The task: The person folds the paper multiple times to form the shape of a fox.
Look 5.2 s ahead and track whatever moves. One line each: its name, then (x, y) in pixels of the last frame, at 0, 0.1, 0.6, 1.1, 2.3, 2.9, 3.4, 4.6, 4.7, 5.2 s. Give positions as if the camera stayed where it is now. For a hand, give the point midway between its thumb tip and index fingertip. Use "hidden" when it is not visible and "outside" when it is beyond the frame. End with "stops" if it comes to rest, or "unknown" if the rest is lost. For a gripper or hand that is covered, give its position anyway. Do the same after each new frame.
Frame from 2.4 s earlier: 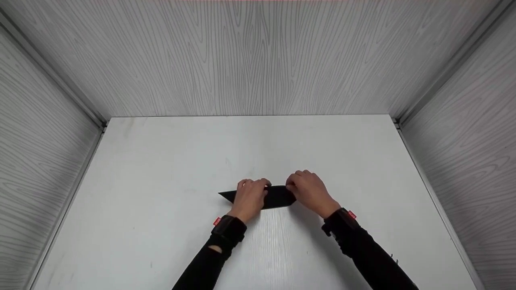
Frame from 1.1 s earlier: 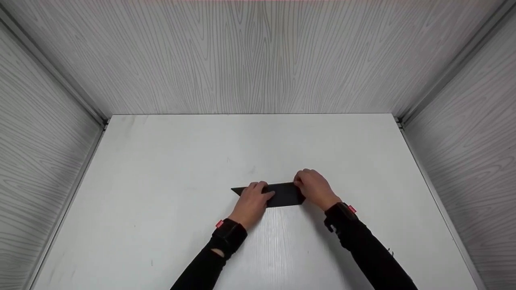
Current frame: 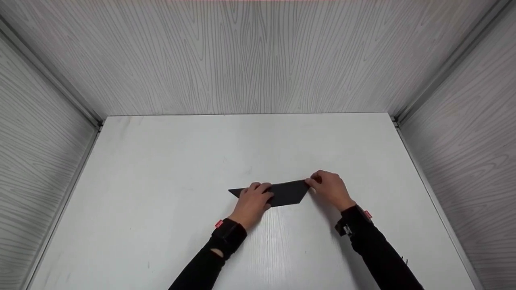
right hand: (305, 177) (305, 178) (303, 182) (297, 190) (284, 205) (282, 206) (277, 206) (277, 216) stops

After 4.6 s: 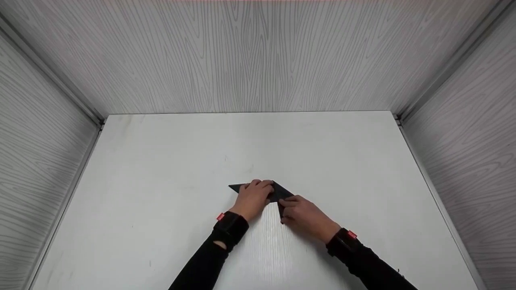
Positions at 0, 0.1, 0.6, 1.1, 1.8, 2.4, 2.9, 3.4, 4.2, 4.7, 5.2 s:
right hand: (279, 214) (279, 215) (280, 216) (279, 216) (283, 215) (285, 217) (284, 182) (276, 178) (282, 180) (296, 191) (302, 195)

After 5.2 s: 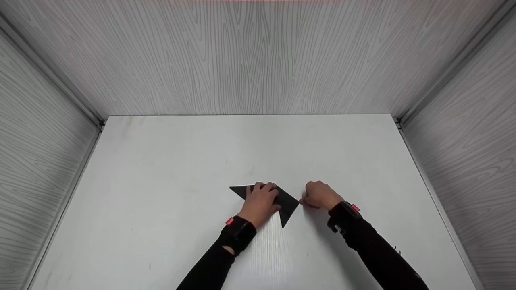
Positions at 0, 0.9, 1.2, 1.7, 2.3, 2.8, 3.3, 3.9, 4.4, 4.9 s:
right hand: (303, 198) (293, 193) (293, 193) (292, 194) (287, 188) (283, 185) (296, 195) (300, 197) (282, 191) (278, 192)

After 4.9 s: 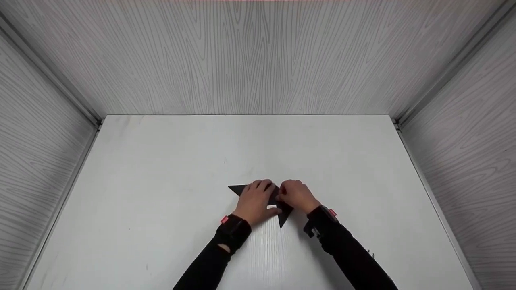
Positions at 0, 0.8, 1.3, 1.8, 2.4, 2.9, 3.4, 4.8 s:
left hand: (274, 194) (246, 185) (244, 185) (249, 189) (264, 199) (266, 205) (268, 206) (266, 213)

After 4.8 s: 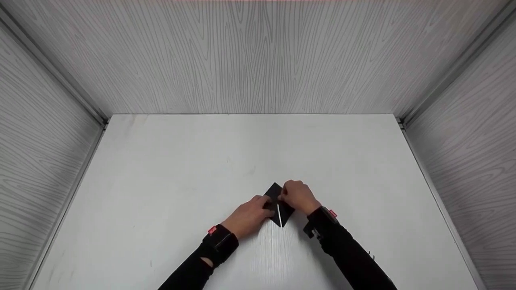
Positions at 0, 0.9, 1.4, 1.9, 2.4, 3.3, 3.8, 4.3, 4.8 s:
left hand: (268, 212) (269, 213) (267, 196) (266, 184) (269, 178) (261, 188) (253, 197) stops

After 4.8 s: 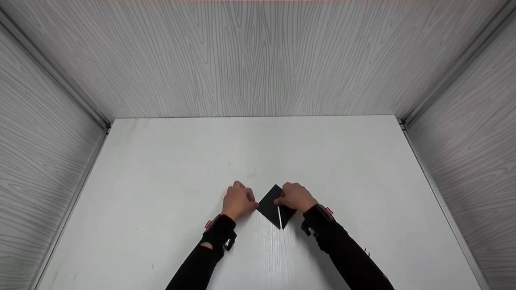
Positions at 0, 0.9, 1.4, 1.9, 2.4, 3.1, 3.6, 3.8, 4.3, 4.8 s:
black folded origami paper: (277, 205) (277, 206) (278, 206) (278, 206) (278, 206) (278, 205) (277, 205) (277, 206) (279, 205) (282, 196)
left hand: (252, 201) (262, 189) (268, 181) (265, 187) (253, 202) (252, 202) (252, 202) (252, 202) (252, 201) (250, 185)
right hand: (275, 197) (276, 198) (277, 197) (276, 199) (276, 198) (277, 193) (282, 191) (281, 192) (282, 188) (286, 180)

